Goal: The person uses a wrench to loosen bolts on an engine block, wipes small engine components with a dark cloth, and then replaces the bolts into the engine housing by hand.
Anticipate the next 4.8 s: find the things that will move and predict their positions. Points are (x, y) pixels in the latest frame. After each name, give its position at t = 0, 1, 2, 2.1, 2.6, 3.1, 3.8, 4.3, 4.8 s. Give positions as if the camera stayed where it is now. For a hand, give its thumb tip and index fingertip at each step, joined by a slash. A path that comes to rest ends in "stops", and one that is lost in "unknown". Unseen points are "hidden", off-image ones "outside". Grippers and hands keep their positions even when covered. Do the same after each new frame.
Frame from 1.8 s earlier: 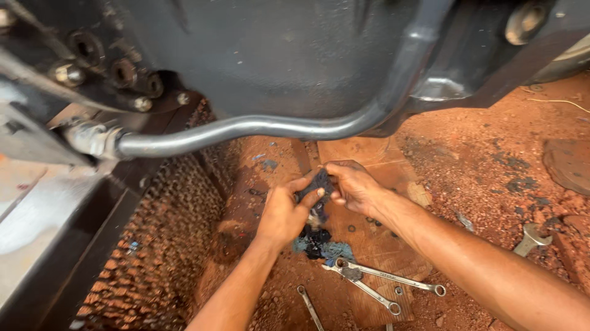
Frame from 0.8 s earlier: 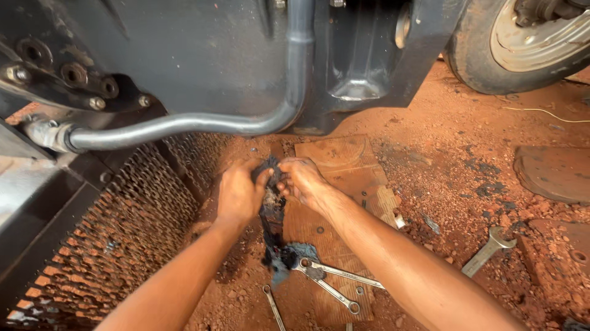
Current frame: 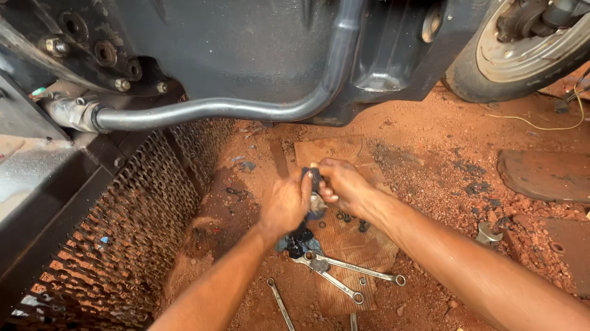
dark ragged cloth: (306, 213) (320, 210) (328, 232) (332, 227) (355, 205) (347, 210) (354, 217) (357, 213) (369, 199)
dark steel bolt: (313, 169) (342, 178) (342, 176) (335, 179) (317, 172) hidden hidden hidden (345, 176)
left hand: (309, 173)/(304, 179) (316, 177)/(315, 174) (336, 194)/(332, 177) (340, 190)/(335, 181) (311, 178)/(313, 189) (341, 187)/(344, 205) (335, 190)/(344, 205) (329, 179)/(338, 194) (337, 185)/(339, 188)
right hand: (317, 167)/(318, 173) (351, 173)/(345, 175) (349, 186)/(348, 172) (346, 183)/(344, 173) (362, 190)/(357, 169) (350, 175)/(345, 165) (354, 187)/(346, 175) (355, 179)/(348, 162) (370, 152)/(367, 150)

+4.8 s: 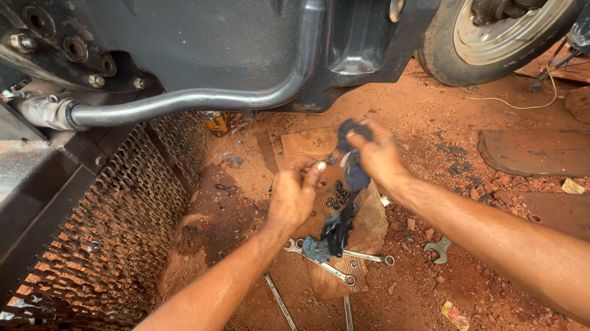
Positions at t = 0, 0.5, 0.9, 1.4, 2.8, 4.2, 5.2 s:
dark ragged cloth: (351, 182) (345, 196) (299, 183) (270, 178) (335, 208) (331, 227) (325, 209)
dark steel bolt: (327, 161) (315, 172) (268, 151) hidden (298, 190) hidden hidden
left hand: (319, 171)/(322, 173) (318, 181)/(318, 177) (268, 155)/(261, 157) (248, 157)/(237, 153) (295, 192)/(297, 195) (306, 206)/(311, 205) (298, 210)/(304, 213)
right hand: (350, 136)/(347, 134) (332, 174)/(330, 166) (284, 144)/(284, 140) (266, 140)/(266, 135) (328, 178)/(334, 175) (315, 209)/(313, 197) (338, 197)/(320, 185)

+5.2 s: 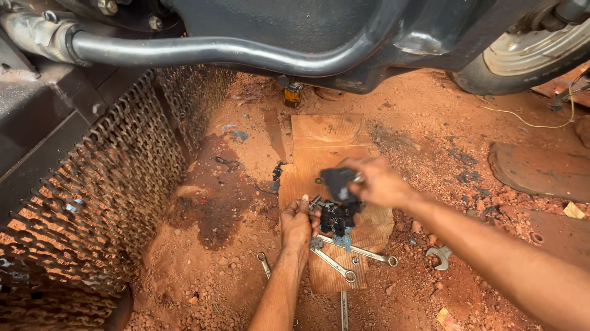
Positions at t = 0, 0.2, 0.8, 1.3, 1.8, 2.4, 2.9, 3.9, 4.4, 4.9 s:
dark ragged cloth: (338, 200) (329, 214) (334, 176) (314, 202) (322, 186) (319, 201) (318, 201) (320, 198) (317, 191) (326, 204)
dark steel bolt: (314, 200) (311, 195) (300, 177) (305, 175) (310, 173) hidden hidden hidden (299, 176) (316, 170)
left hand: (307, 197)/(313, 202) (305, 196)/(310, 200) (296, 180)/(300, 177) (298, 172)/(301, 175) (304, 171)/(306, 174) (307, 174)/(307, 176) (300, 171)/(303, 170) (303, 167)/(305, 168) (292, 169)/(295, 170) (329, 179)/(316, 156)
right hand: (354, 190)/(337, 175) (329, 214)/(314, 196) (348, 156)/(343, 141) (321, 180)/(312, 172) (324, 154)/(325, 151) (314, 164)/(315, 165) (310, 174)/(314, 166) (317, 161)/(321, 162) (320, 168)/(313, 154) (329, 167)/(317, 173)

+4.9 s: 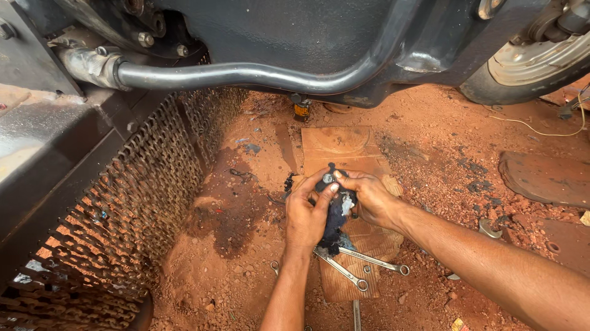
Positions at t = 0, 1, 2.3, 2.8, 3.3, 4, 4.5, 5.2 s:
dark steel bolt: hidden (304, 222) hidden hidden (301, 233) (295, 224) (310, 210) (318, 231)
dark steel bolt: (327, 179) (298, 199) (304, 247) (300, 230) (284, 220) (277, 216) (286, 215) (311, 250)
left hand: (339, 187)/(327, 166) (290, 195)/(306, 196) (309, 246)/(320, 245) (293, 228)/(304, 222) (276, 222)/(288, 216) (271, 218)/(280, 214) (281, 213)/(289, 207) (314, 230)/(319, 226)
right hand: (339, 176)/(328, 182) (361, 193)/(361, 190) (343, 217)/(344, 217) (338, 208)/(332, 207) (312, 209)/(308, 212) (304, 227)/(302, 221) (313, 217)/(308, 211) (321, 227)/(317, 226)

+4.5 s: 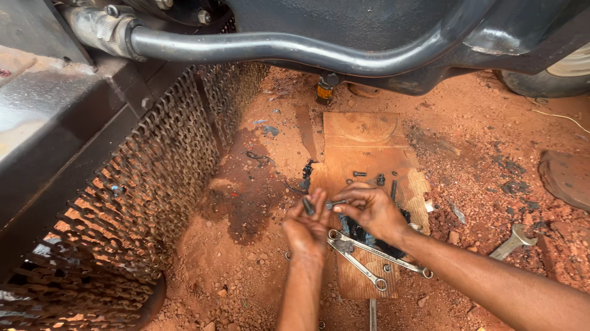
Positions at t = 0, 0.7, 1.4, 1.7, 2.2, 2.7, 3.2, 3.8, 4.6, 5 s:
dark ragged cloth: (373, 236) (373, 236) (356, 242) (359, 236) (364, 243) (382, 233) (356, 246) stops
dark steel bolt: (336, 203) (341, 225) hidden hidden hidden (319, 227) (343, 210) (337, 160) outside outside
dark steel bolt: (308, 206) (331, 244) hidden hidden hidden hidden hidden hidden hidden hidden
left hand: (303, 203)/(312, 198) (335, 223)/(341, 220) (336, 231)/(344, 230) (337, 232)/(342, 224) (334, 239)/(340, 236) (315, 231)/(319, 224) (341, 215)/(341, 205) (320, 163)/(319, 166) (281, 165)/(279, 149) (260, 169)/(265, 154)
right hand: (338, 211)/(333, 204) (345, 221)/(341, 220) (357, 233)/(347, 231) (351, 216)/(348, 213) (344, 235)/(345, 230) (371, 213)/(373, 212) (349, 223)/(343, 223) (339, 174)/(333, 162) outside outside

